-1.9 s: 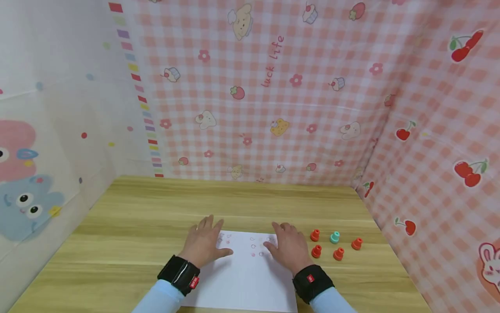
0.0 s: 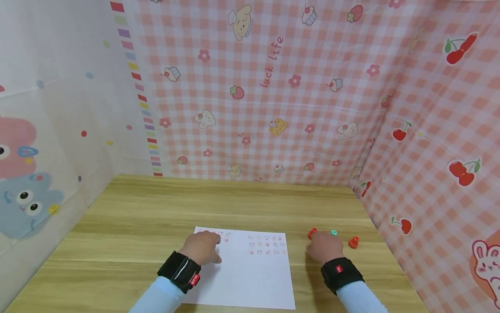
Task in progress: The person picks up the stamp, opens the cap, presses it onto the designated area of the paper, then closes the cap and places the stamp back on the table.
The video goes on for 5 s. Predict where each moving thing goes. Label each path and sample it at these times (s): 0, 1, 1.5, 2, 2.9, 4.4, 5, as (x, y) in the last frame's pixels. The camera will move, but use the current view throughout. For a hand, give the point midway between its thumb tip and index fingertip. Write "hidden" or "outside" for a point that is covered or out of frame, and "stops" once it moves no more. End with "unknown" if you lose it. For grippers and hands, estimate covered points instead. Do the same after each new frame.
small red stamp: hidden hidden (287, 241) (274, 242) (252, 242) (249, 242) (251, 229)
red stamp cap: hidden hidden hidden hidden hidden (241, 241) (225, 238)
left hand: (220, 249) (224, 249) (230, 247) (236, 245) (245, 238) (245, 241) (228, 240)
right hand: (309, 244) (299, 241) (281, 240) (268, 239) (249, 235) (248, 237) (247, 226)

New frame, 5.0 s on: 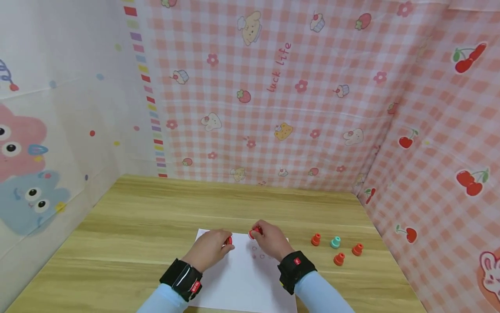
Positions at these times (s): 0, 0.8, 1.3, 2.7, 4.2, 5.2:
small red stamp: (255, 232) (245, 233) (244, 235) (244, 235) (250, 230) (246, 234)
red stamp cap: (229, 241) (226, 246) (226, 247) (229, 249) (231, 238) (237, 233)
left hand: (232, 243) (227, 248) (227, 248) (229, 251) (235, 240) (241, 232)

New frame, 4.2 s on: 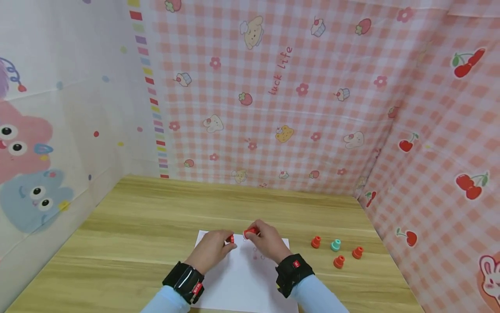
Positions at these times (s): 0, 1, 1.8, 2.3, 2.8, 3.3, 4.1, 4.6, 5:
small red stamp: (251, 231) (246, 234) (241, 235) (247, 221) (239, 222) (232, 227) stops
left hand: (235, 241) (241, 233) (238, 236) (232, 247) (229, 260) (230, 261) stops
right hand: (246, 230) (243, 229) (238, 230) (244, 218) (238, 218) (233, 221) (261, 217) (290, 217) (307, 227)

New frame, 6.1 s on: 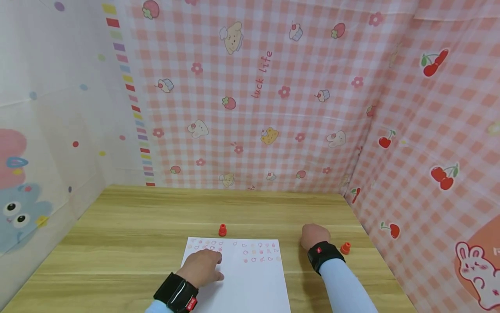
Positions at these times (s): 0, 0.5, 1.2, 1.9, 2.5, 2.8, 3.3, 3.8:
small red stamp: hidden hidden (288, 232) (276, 235) (261, 244) (254, 246) (241, 250) (238, 249)
left hand: (222, 268) (222, 267) (224, 265) (226, 258) (231, 251) (234, 249) (237, 246) (239, 247)
right hand: (302, 235) (297, 232) (283, 232) (271, 233) (256, 240) (250, 241) (239, 244) (237, 243)

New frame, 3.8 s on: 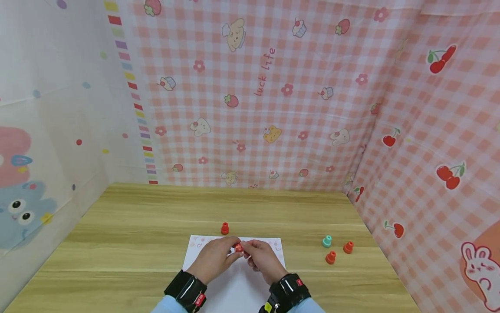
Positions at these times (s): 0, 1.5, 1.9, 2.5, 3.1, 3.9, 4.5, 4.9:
small red stamp: (241, 248) (250, 238) (248, 239) (242, 242) (237, 245) stops
red stamp cap: (237, 248) (230, 246) (230, 249) (227, 259) stops
left hand: (241, 245) (234, 248) (232, 251) (229, 259) stops
right hand: (239, 241) (249, 232) (245, 233) (238, 241) stops

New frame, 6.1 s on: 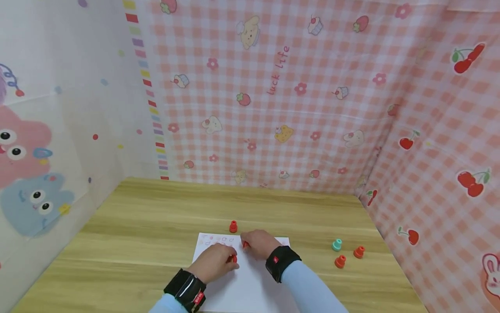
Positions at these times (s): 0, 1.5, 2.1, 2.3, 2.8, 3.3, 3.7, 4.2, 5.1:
small red stamp: (245, 244) (261, 234) (255, 239) (252, 238) (249, 240) (248, 239) (248, 239) (248, 240) (258, 226)
red stamp cap: (234, 258) (236, 244) (239, 241) (241, 239) (243, 239) (244, 238) (244, 238) hidden hidden
left hand: (236, 260) (240, 244) (244, 242) (245, 239) (248, 239) (246, 237) (247, 237) (244, 238) (229, 259)
right hand: (243, 244) (255, 231) (251, 233) (249, 233) (245, 235) (245, 234) (245, 234) (246, 234) (255, 221)

